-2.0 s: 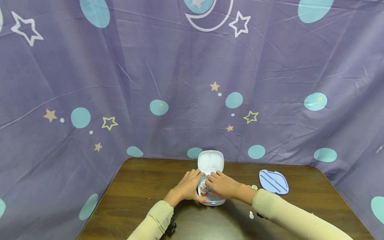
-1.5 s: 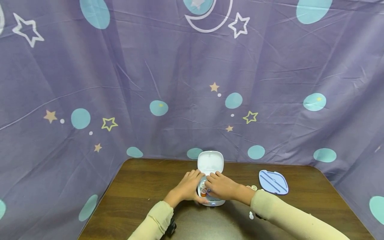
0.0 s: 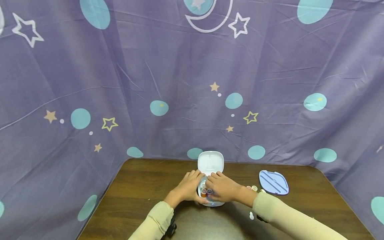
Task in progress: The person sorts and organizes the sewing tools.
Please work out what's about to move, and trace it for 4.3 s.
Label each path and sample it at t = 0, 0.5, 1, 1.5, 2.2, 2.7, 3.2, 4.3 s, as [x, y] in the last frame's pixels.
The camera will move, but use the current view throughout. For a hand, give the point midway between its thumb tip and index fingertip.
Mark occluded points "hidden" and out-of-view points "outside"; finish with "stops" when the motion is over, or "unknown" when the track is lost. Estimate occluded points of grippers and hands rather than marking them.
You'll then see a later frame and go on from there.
right hand: [205, 192] [213, 181] [235, 177] [246, 185] [246, 187] [245, 189] [244, 189] [240, 184]

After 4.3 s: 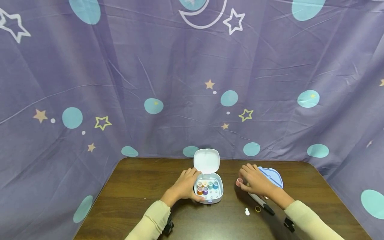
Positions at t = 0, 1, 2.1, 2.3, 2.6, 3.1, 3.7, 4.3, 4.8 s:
pink thread spool: [239, 182] [219, 180] [213, 187] stops
right hand: [236, 181] [215, 179] [208, 186] stops

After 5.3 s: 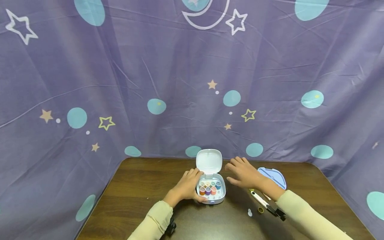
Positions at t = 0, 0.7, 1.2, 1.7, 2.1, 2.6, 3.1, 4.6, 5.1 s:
yellow thread spool: [251, 190] [251, 190] [252, 187] [252, 187] [251, 187] [251, 185] [242, 179] [221, 186] [220, 188]
right hand: [223, 175] [248, 182] [249, 184] [249, 185] [249, 184] [249, 183] [241, 177] [218, 183] [217, 186]

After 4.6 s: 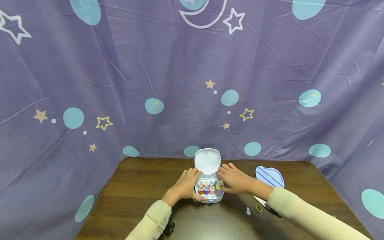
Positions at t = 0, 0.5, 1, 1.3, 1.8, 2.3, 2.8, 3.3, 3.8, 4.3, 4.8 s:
right hand: [216, 183] [215, 185] [214, 187] [214, 187] [214, 187] [214, 188] [214, 188] [218, 179] [246, 163] [262, 172] [266, 177]

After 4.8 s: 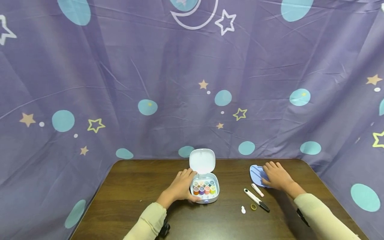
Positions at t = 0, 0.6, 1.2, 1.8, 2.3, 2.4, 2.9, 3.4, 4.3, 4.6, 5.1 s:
light blue insert tray: [263, 176] [262, 176] [262, 176] [262, 172] [253, 159] [250, 157] [231, 159] [214, 169] [205, 181] [203, 184] [202, 185]
right hand: [259, 176] [259, 176] [259, 177] [260, 172] [253, 159] [250, 158] [231, 159] [215, 169] [205, 182] [203, 184] [202, 184]

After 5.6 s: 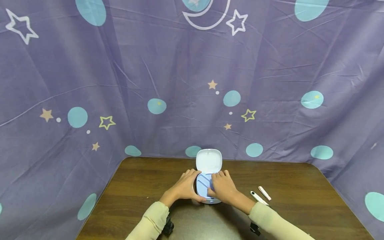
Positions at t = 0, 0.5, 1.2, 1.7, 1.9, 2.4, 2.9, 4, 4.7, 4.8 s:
right hand: [207, 185] [207, 186] [207, 185] [221, 174] [230, 176] [247, 188] [255, 196] [257, 199] stops

